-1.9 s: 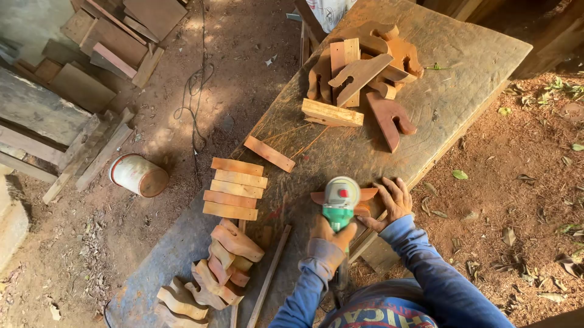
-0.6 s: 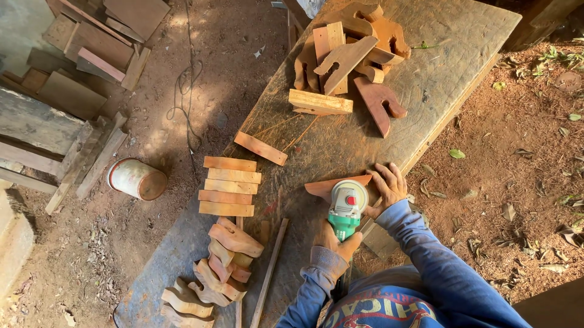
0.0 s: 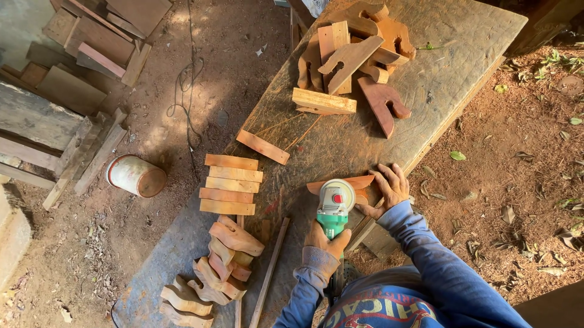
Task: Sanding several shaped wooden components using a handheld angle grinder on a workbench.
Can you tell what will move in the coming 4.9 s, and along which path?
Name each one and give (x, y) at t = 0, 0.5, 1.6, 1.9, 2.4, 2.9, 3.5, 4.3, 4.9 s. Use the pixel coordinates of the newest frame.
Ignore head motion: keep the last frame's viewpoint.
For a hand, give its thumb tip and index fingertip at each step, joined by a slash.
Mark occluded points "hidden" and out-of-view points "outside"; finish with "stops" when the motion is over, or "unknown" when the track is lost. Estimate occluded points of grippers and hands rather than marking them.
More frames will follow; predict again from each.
green and silver angle grinder: (333, 213) (323, 213) (332, 205) (340, 202) (350, 199) (301, 220) (284, 238) (326, 205) (350, 198)
shaped slotted wooden piece: (351, 190) (350, 191) (352, 189) (355, 189) (342, 191) (350, 195) (335, 188) (348, 186) (340, 187)
left hand: (348, 233)/(333, 222) (338, 230)/(323, 223) (346, 223)/(332, 215) (354, 221)/(338, 209) (364, 218)/(347, 208) (323, 237)/(314, 223) (301, 253)/(288, 235) (340, 224)/(329, 215) (372, 215)/(346, 210)

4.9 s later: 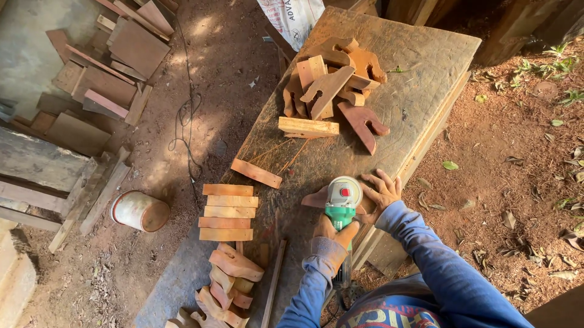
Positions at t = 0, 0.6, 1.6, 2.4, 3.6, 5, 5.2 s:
green and silver angle grinder: (341, 209) (312, 211) (344, 225) (310, 215) (330, 221) (311, 220) (312, 216)
left hand: (363, 224)/(339, 221) (333, 221)/(317, 224) (358, 245)/(340, 236) (331, 223)/(313, 224) (344, 239)/(328, 232) (328, 231)/(317, 223) (330, 228)/(319, 221)

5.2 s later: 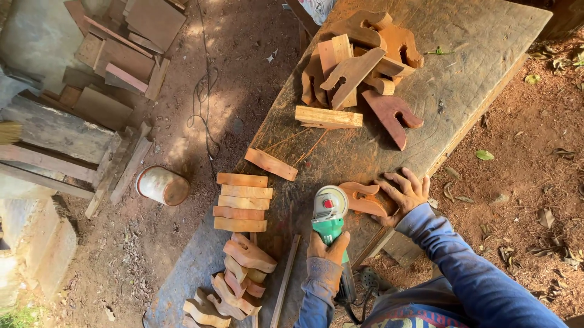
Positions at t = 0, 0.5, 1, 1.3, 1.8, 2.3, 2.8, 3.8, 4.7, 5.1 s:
green and silver angle grinder: (328, 220) (339, 215) (356, 216) (364, 216) (345, 237) (364, 238) (346, 229) (316, 218) (303, 255) (319, 258)
shaped slotted wooden piece: (360, 199) (365, 200) (362, 200) (349, 199) (357, 196) (353, 197) (357, 196) (357, 201) (350, 227) (374, 218)
left hand: (346, 236)/(334, 226) (357, 231)/(343, 219) (374, 233)/(357, 222) (381, 237)/(362, 220) (363, 253)/(345, 236) (381, 258)/(363, 248) (363, 246)/(345, 232) (333, 233)/(321, 227) (320, 273)/(310, 255) (335, 279)/(328, 259)
right hand: (376, 220)/(377, 181) (376, 223)/(378, 182) (376, 221)/(378, 184) (376, 221)/(379, 184) (376, 221)/(380, 182) (377, 218)/(377, 183) (375, 221)/(378, 183) (375, 220)/(378, 183) (359, 231)/(360, 203) (380, 231)/(375, 208)

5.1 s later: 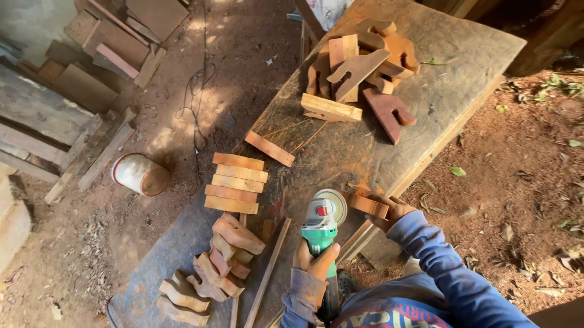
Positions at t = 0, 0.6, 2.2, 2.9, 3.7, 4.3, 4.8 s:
green and silver angle grinder: (319, 229) (354, 223) (347, 215) (351, 224) (352, 223) (344, 218) (345, 213)
left hand: (334, 247)/(327, 232) (367, 245)/(360, 230) (362, 237)/(345, 228) (363, 248)/(355, 230) (363, 247)/(356, 230) (358, 240)/(340, 230) (358, 238)/(346, 225)

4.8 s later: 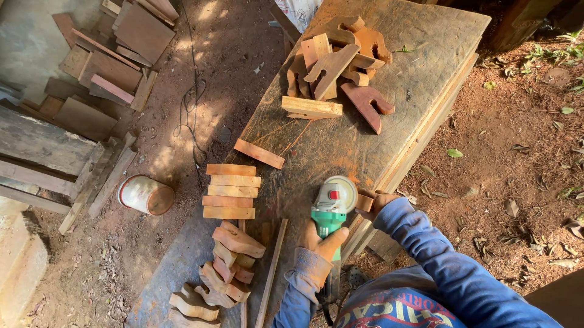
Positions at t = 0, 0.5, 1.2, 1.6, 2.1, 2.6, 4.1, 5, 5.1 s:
green and silver angle grinder: (329, 210) (338, 214) (320, 211) (341, 216) (327, 212) (358, 216) (362, 222) (356, 217) (359, 217)
shaped slotted wooden piece: (360, 201) (363, 204) (359, 204) (369, 207) (367, 208) (386, 208) stops
left hand: (344, 233)/(332, 222) (350, 234)/(339, 223) (335, 229)/(323, 223) (354, 236)/(339, 227) (353, 229)/(337, 228) (369, 240)/(354, 229) (372, 244)/(353, 232) (367, 239)/(351, 229) (370, 239)/(352, 232)
right hand: (361, 211)/(358, 190) (364, 214)/(363, 192) (368, 217)/(364, 194) (367, 215)/(369, 194) (370, 218)/(366, 194) (384, 218)/(383, 196) stops

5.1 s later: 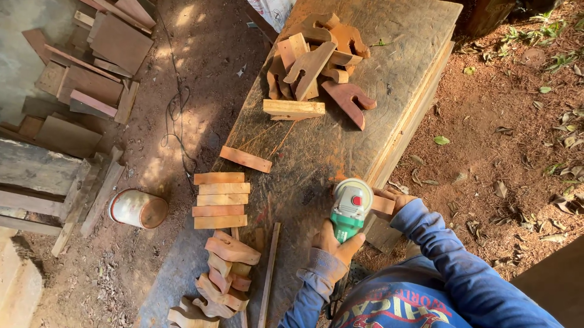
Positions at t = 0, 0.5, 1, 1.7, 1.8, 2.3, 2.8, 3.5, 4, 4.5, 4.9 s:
green and silver angle grinder: (349, 216) (332, 208) (328, 205) (335, 207) (333, 207) (341, 215) (334, 212) (338, 210) (336, 210) (327, 208) (330, 206)
left hand: (360, 238)/(343, 231) (345, 225)/(336, 216) (342, 223)/(329, 218) (348, 226)/(335, 221) (347, 225)/(331, 220) (353, 235)/(342, 222) (348, 231)/(333, 225) (349, 229)/(339, 219) (349, 228)/(335, 222) (342, 225)/(325, 219) (344, 224)/(329, 219)

